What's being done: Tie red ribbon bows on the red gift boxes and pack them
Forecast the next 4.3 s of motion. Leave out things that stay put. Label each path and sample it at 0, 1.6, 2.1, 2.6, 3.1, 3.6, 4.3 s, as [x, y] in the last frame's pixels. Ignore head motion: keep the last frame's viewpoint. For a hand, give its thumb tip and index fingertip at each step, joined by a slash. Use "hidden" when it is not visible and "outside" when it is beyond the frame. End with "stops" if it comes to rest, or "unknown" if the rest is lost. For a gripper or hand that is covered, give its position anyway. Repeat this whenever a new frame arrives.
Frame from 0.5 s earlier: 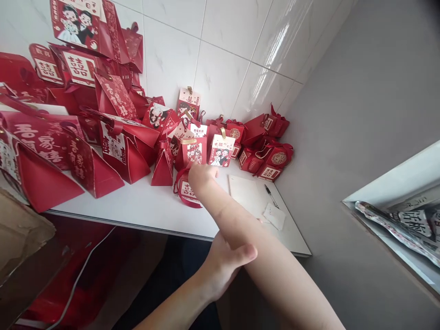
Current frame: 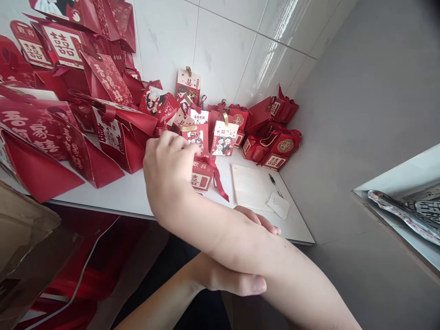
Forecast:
right hand: [159, 153]/[165, 147] [136, 246]/[120, 230] [143, 244]/[128, 238] [148, 222]/[147, 212] [211, 161]/[210, 158] [223, 166]/[225, 164] [230, 179]/[228, 178]

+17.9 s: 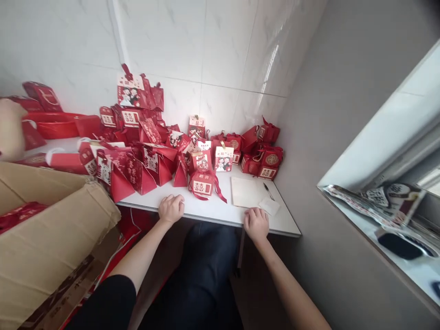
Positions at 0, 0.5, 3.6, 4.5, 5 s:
smartwatch: [400, 246] [400, 246] [272, 197] [262, 192] [252, 194]
right hand: [250, 216]/[246, 216] [333, 226]/[331, 218] [288, 187]/[278, 189] [276, 182]/[267, 184] [264, 183]/[258, 187]

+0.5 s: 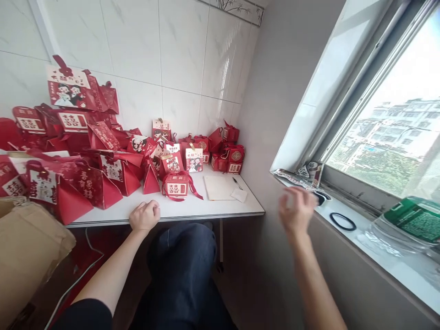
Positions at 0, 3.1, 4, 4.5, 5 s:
smartwatch: [320, 197] [239, 184] [231, 181] [224, 184] [217, 185]
right hand: [281, 195]/[279, 190] [249, 173]/[243, 176] [240, 170]/[234, 173] [232, 172]/[228, 177] [218, 182]/[218, 177]

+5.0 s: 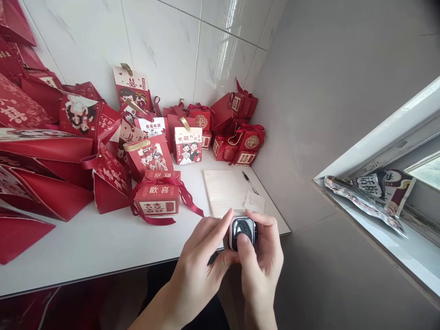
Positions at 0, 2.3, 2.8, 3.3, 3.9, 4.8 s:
red gift box with ribbon: [157, 197] [157, 197] [157, 200] [169, 199] [166, 203] [141, 226]
left hand: [232, 244]/[239, 211] [120, 215]/[125, 204] [141, 209]/[133, 192] [147, 199]/[147, 193] [113, 205]/[122, 212] [60, 134]/[115, 139]

